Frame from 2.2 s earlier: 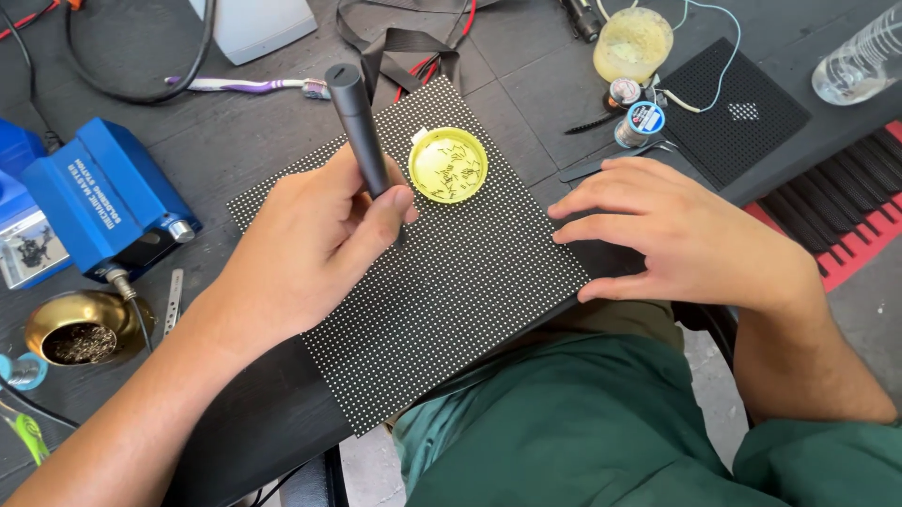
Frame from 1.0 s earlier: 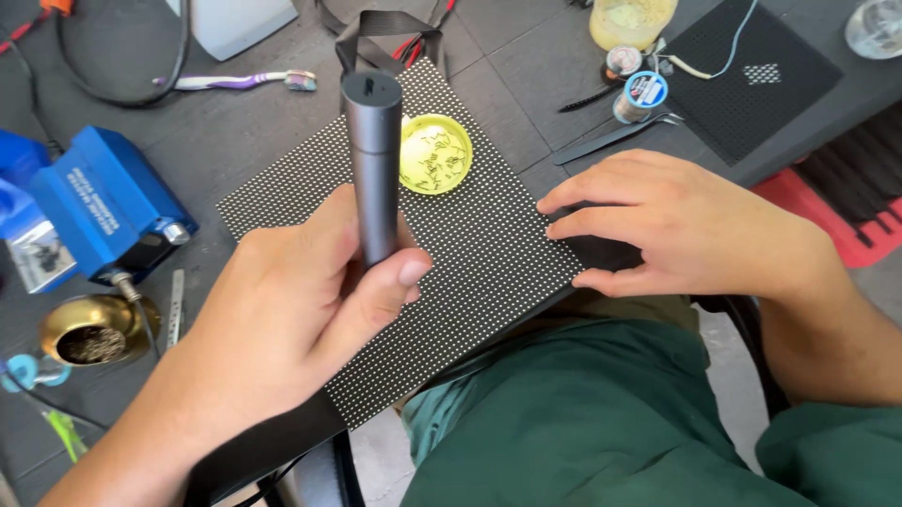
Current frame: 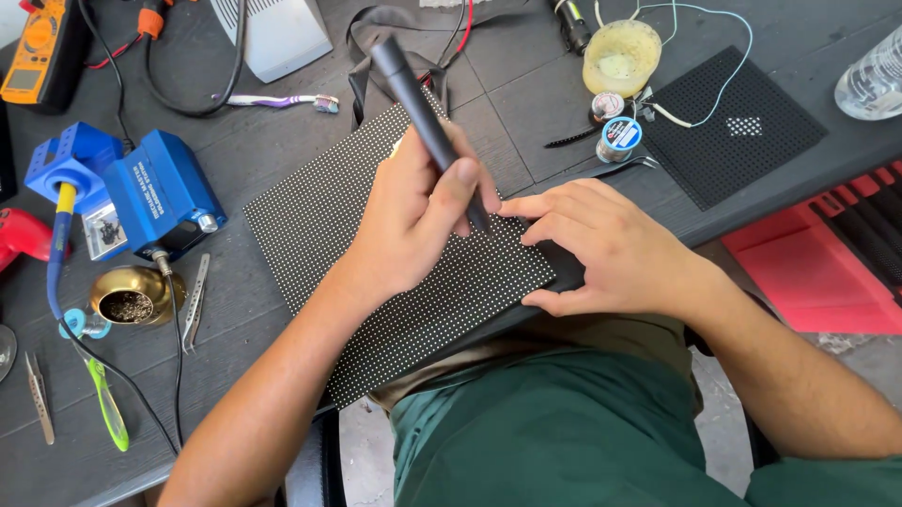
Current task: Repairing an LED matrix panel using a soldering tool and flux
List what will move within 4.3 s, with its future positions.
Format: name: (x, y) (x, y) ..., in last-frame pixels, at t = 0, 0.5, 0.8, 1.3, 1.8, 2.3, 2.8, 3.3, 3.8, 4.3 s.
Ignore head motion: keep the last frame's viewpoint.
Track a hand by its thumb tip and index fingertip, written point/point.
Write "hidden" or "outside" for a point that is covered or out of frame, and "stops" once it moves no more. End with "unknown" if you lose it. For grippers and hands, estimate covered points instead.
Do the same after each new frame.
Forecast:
dark gray pen-shaped electric screwdriver: (430, 132) (456, 183) (457, 182) (471, 193) (476, 201) (475, 203) (477, 207) (480, 208) (481, 218) (481, 224)
left hand: (471, 159)/(476, 175) (483, 217)/(491, 230) (480, 219)/(491, 229) (491, 232)/(494, 225) (494, 239)/(496, 246) (489, 242)/(494, 245) (495, 244)/(496, 245) (494, 247)/(493, 242) (495, 252)/(490, 247) (497, 254)/(488, 248)
right hand: (522, 296)/(531, 245) (511, 301)/(515, 245) (508, 299)/(511, 243) (507, 298)/(511, 244) (505, 312)/(510, 248) (506, 308)/(500, 214) (503, 308)/(503, 236) (502, 306)/(505, 246) stops

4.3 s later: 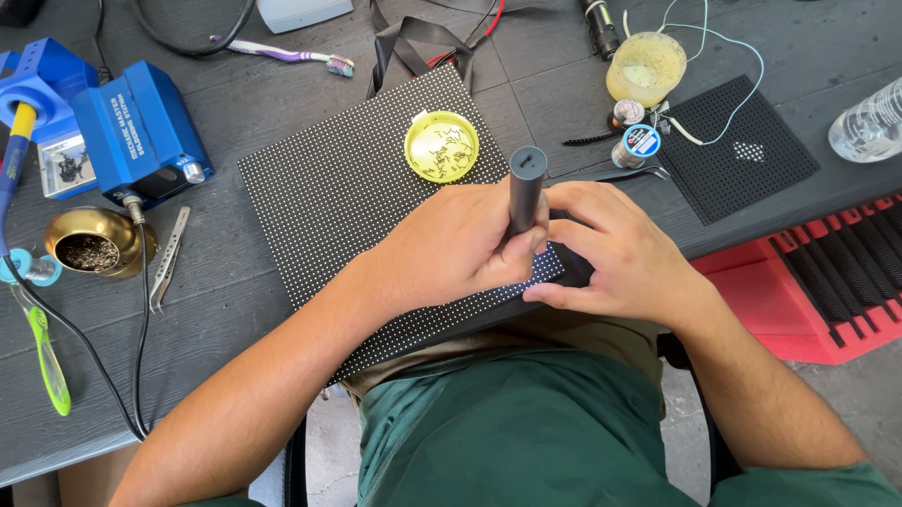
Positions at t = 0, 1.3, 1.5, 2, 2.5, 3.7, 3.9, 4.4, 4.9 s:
dark gray pen-shaped electric screwdriver: (523, 206) (463, 149) (450, 143) (313, 81) (291, 99) (327, 111) (327, 111) (329, 119) (328, 125)
left hand: (535, 239)/(528, 231) (493, 191)/(494, 197) (480, 179)/(483, 186) (357, 105)/(369, 116) (315, 101)/(341, 111) (346, 103)/(363, 118) (343, 102)/(362, 123) (346, 105)/(365, 122) (340, 111)/(363, 132)
right hand: (523, 292)/(536, 236) (508, 258)/(515, 254) (504, 254)/(515, 252) (439, 154)/(446, 150) (538, 278)/(533, 231) (549, 255)/(529, 247) (544, 253)/(536, 251) (547, 265)/(541, 262) (544, 260)/(543, 261)

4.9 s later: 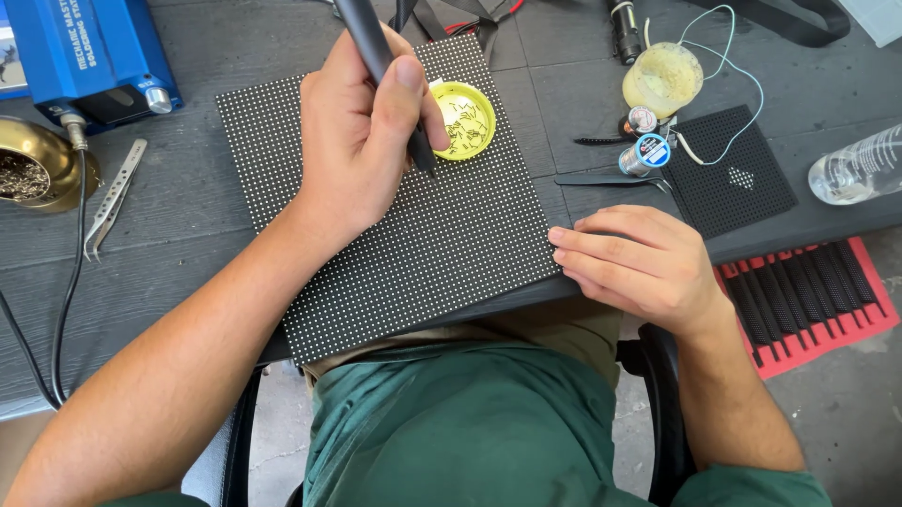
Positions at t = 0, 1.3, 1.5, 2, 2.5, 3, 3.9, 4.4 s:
dark gray pen-shaped electric screwdriver: (382, 70) (389, 80) (391, 83) (392, 83) (395, 79) (395, 78) (423, 77) (412, 77)
left hand: (407, 54)/(414, 88) (416, 66)/(426, 91) (415, 69)/(426, 97) (418, 69)/(428, 94) (424, 71)/(433, 97) (424, 70)/(429, 91) (456, 99)/(449, 112) (448, 97)/(450, 112)
right hand: (567, 259)/(566, 260) (575, 263)/(565, 257) (572, 259)/(565, 259) (552, 278)/(561, 263) (553, 275)/(561, 264) (552, 272)/(565, 263) (540, 281)/(553, 252) (542, 282)/(552, 251)

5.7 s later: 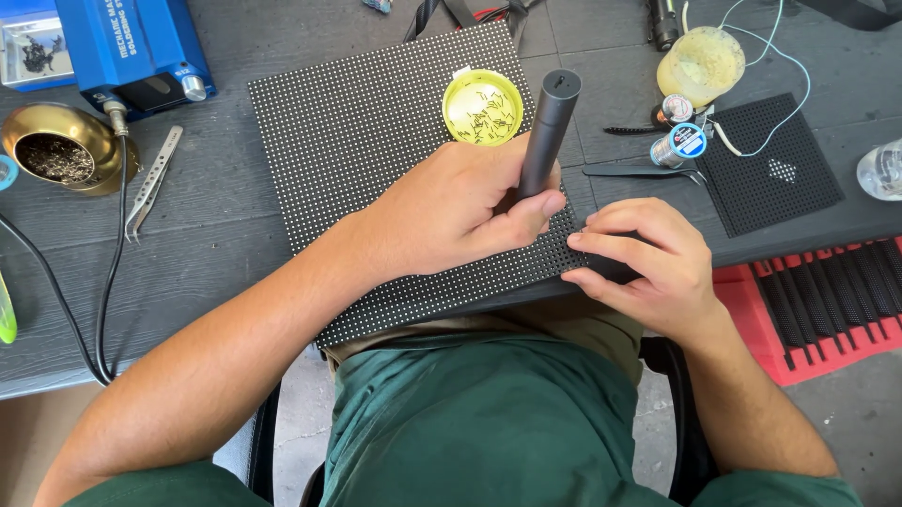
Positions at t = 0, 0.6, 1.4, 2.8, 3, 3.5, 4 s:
dark gray pen-shaped electric screwdriver: (543, 149) (544, 155) (556, 181) (553, 185) (551, 183) (549, 182) (547, 192)
left hand: (555, 204)/(534, 205) (555, 205)/(535, 203) (550, 226)/(545, 209) (548, 226)/(542, 211) (544, 226)/(541, 212) (543, 229)/(541, 212) (531, 229)/(530, 209)
right hand: (564, 270)/(574, 242) (564, 269)/(573, 241) (562, 269)/(571, 242) (560, 272)/(571, 246) (560, 274)/(571, 244) (551, 281)/(559, 249) (518, 244)/(528, 238)

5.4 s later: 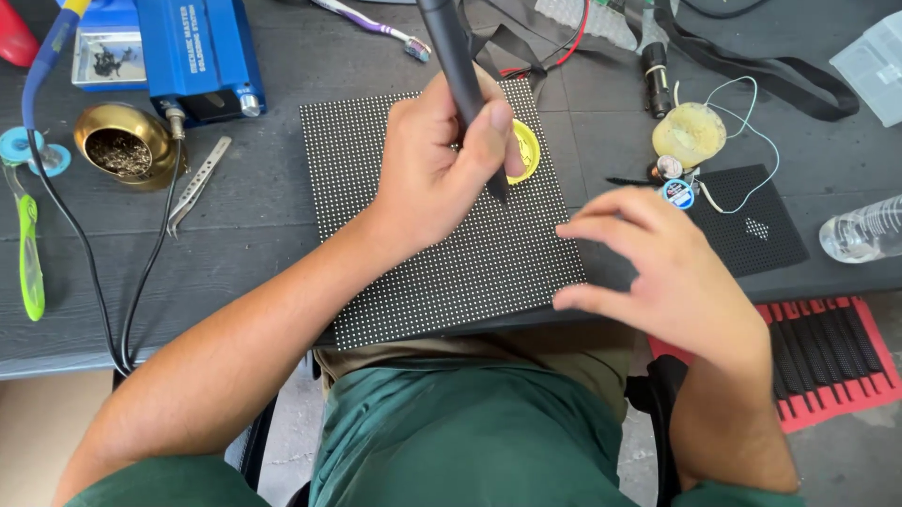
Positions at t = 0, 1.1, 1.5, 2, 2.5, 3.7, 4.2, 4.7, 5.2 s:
dark gray pen-shaped electric screwdriver: (468, 96) (471, 102) (550, 175) (543, 169) (554, 184) (548, 229) stops
left hand: (502, 104)/(505, 132) (496, 87)/(496, 109) (566, 209)/(555, 223) (553, 203)/(539, 216) (551, 228)/(531, 234) (546, 248)/(512, 242) (549, 252)/(515, 243) (552, 261)/(518, 245) (550, 259)/(517, 245)
right hand: (556, 298)/(559, 230) (576, 302)/(567, 259) (577, 303)/(566, 260) (575, 301)/(567, 258) (575, 304)/(569, 257) (564, 309)/(563, 258) (506, 293)/(520, 270) (505, 278)/(521, 270) (507, 279)/(519, 273)

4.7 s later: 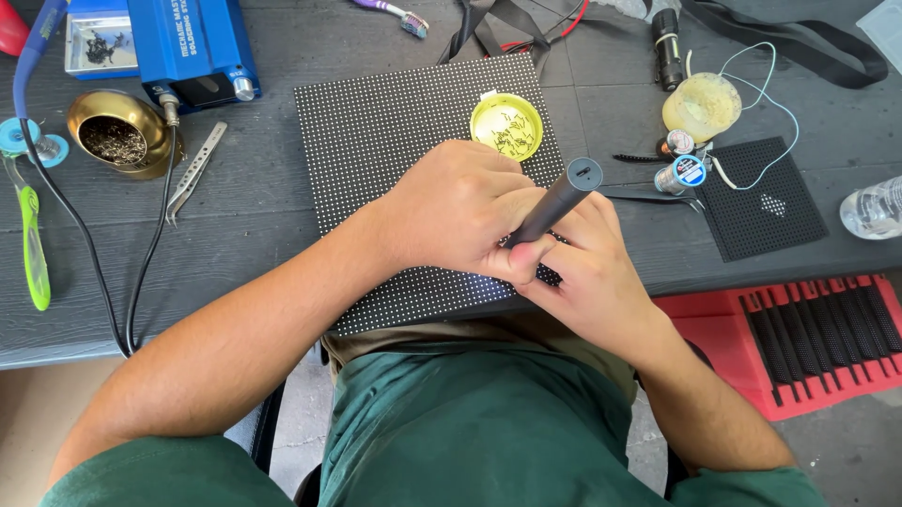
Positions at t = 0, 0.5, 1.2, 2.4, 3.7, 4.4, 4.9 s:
dark gray pen-shaped electric screwdriver: (550, 211) (548, 206) (548, 208) (490, 138) (483, 95) (491, 105) (482, 90)
left hand: (549, 239)/(515, 223) (548, 237)/(514, 223) (547, 232)/(514, 221) (518, 171)/(470, 185) (518, 85)/(523, 53) (520, 101)/(535, 61) (532, 94)/(532, 68)
right hand: (505, 259)/(521, 250) (507, 260)/(519, 253) (508, 263)/(521, 254) (497, 257)/(503, 255) (573, 285)/(579, 234) stops

